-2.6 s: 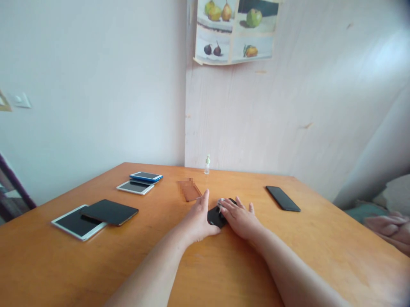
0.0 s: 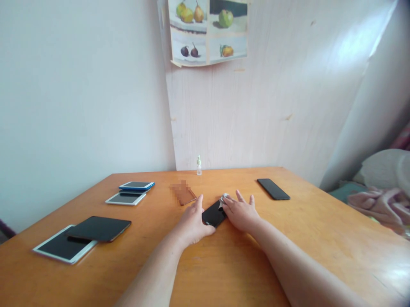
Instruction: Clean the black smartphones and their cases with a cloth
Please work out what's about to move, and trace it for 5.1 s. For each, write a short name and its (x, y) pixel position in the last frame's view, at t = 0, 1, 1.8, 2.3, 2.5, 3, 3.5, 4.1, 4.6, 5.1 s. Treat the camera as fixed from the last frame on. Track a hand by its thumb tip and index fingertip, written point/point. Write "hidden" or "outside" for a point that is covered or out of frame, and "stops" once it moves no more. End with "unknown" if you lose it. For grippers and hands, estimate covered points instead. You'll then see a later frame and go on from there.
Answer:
small white cleaning wipe: (224, 200) (228, 205) (211, 218) (211, 217) (224, 206) (217, 203) (223, 196) (226, 197) (227, 208) (231, 206)
left hand: (213, 229)/(202, 196) (214, 229)/(205, 199) (213, 229)/(206, 202) (212, 230)/(207, 202) (213, 230)/(206, 202) (213, 230)/(201, 197) (213, 229)/(200, 195) (213, 229)/(204, 199) (213, 229)/(207, 202) (216, 233)/(210, 214)
right hand: (224, 206)/(220, 201) (232, 204)/(230, 205) (220, 221)/(216, 225) (220, 221)/(216, 227) (227, 211)/(225, 218) (222, 215)/(212, 211) (221, 207)/(218, 199) (226, 210)/(223, 207) (231, 207)/(227, 209) (234, 206)/(231, 206)

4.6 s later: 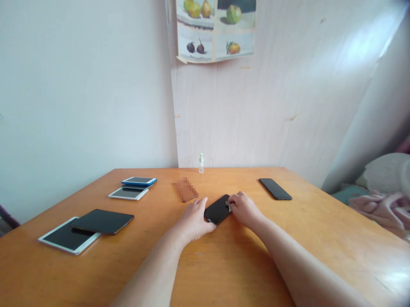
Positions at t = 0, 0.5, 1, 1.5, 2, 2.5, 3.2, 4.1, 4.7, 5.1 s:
black smartphone: (218, 210) (220, 210) (220, 208) (220, 200) (222, 204) (224, 205) (225, 205) (218, 200) (218, 205) (219, 204)
small white cleaning wipe: (229, 206) (232, 204) (235, 201) (231, 195) (223, 202) (235, 195) (238, 191) (216, 203) (223, 192) (217, 191)
left hand: (215, 226)/(208, 199) (218, 230)/(212, 211) (216, 222)/(212, 215) (215, 206)/(213, 216) (219, 210)/(213, 217) (217, 211)/(213, 218) (215, 211)/(211, 218) (212, 206)/(209, 215) stops
right hand: (233, 205)/(228, 206) (236, 204)/(233, 204) (235, 199)/(234, 200) (231, 192)/(229, 193) (225, 196)/(222, 199) (234, 190)/(233, 195) (240, 186)/(238, 192) (222, 207)/(214, 199) (228, 205)/(219, 191) (226, 207)/(216, 191)

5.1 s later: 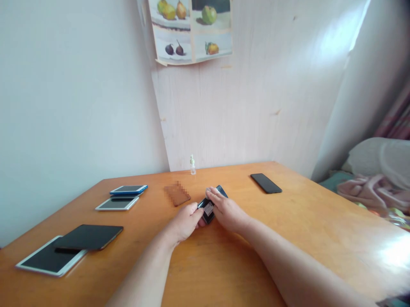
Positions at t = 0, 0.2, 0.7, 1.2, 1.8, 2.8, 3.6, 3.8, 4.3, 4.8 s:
black smartphone: (210, 206) (209, 206) (205, 201) (206, 202) (207, 200) (215, 206) (214, 217) (214, 217) (215, 212) (215, 213)
small white cleaning wipe: (208, 193) (218, 191) (207, 201) (209, 198) (201, 200) (229, 188) (208, 203) (204, 203) (228, 202) (224, 202)
left hand: (206, 209)/(204, 218) (205, 209)/(204, 217) (202, 205)/(201, 213) (201, 204)/(201, 212) (204, 206)/(203, 214) (207, 219)/(205, 222) (210, 206)/(207, 209) (208, 206)/(206, 211) (214, 230)/(205, 211) (214, 230)/(205, 207)
right hand: (217, 208)/(207, 193) (222, 207)/(215, 190) (216, 219)/(206, 199) (215, 216)/(207, 199) (213, 218)/(200, 200) (233, 185)/(231, 179) (211, 201)/(212, 201) (208, 206)/(205, 206) (231, 200)/(229, 201) (228, 203)/(223, 204)

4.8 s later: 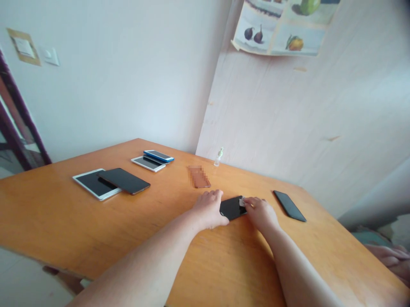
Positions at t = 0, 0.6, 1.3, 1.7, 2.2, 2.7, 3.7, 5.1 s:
small white cleaning wipe: (242, 202) (222, 206) (235, 203) (236, 207) (247, 210) (248, 209) (241, 202) (233, 199)
left hand: (227, 222)/(223, 198) (226, 220)/(219, 187) (227, 221)/(222, 191) (227, 221)/(222, 200) (226, 222)/(221, 204) (225, 221)/(221, 203) (225, 221)/(221, 199) (225, 220)/(222, 193)
right hand: (245, 205)/(239, 203) (228, 210)/(221, 203) (237, 208)/(232, 201) (239, 215)/(231, 207) (249, 219)/(238, 213) (253, 213)/(247, 213) (241, 210)/(234, 201) (236, 205)/(230, 199)

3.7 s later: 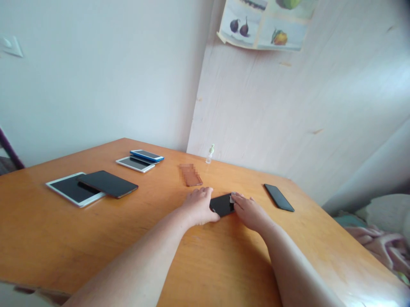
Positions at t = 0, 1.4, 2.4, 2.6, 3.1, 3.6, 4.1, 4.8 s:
small white cleaning wipe: (233, 198) (225, 195) (240, 204) (223, 210) (216, 204) (225, 202) (219, 207) (237, 202)
right hand: (233, 205)/(226, 197) (228, 201)/(222, 195) (241, 209)/(236, 212) (231, 215)/(220, 212) (224, 209)/(213, 201) (229, 206)/(222, 200) (226, 215)/(217, 212) (238, 203)/(235, 207)

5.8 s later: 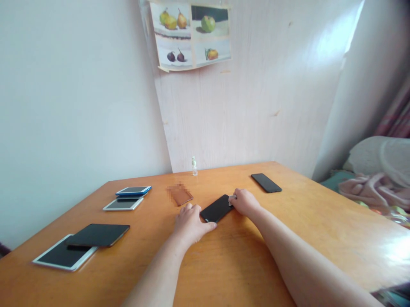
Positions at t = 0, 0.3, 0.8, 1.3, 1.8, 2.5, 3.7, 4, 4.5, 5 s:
black smartphone: (217, 209) (216, 207) (221, 203) (223, 201) (223, 200) (215, 201) (216, 213) stops
small white cleaning wipe: (231, 200) (232, 197) (235, 184) (207, 201) (207, 201) (230, 198) (227, 198) (227, 199) (219, 209) (223, 203)
left hand: (215, 225)/(202, 215) (213, 224)/(205, 212) (207, 214)/(209, 205) (208, 212)/(210, 208) (209, 210)/(210, 210) (205, 210)/(204, 208) (202, 221)/(202, 223) (213, 227)/(206, 219) (219, 233)/(209, 217) (217, 233)/(209, 211)
right hand: (232, 198)/(234, 199) (233, 195)/(234, 198) (235, 183)/(234, 186) (212, 199)/(212, 204) (211, 199)/(212, 204) (233, 198)/(234, 202) (229, 197)/(226, 198) (229, 198)/(226, 198) (222, 212)/(218, 209) (222, 207)/(219, 204)

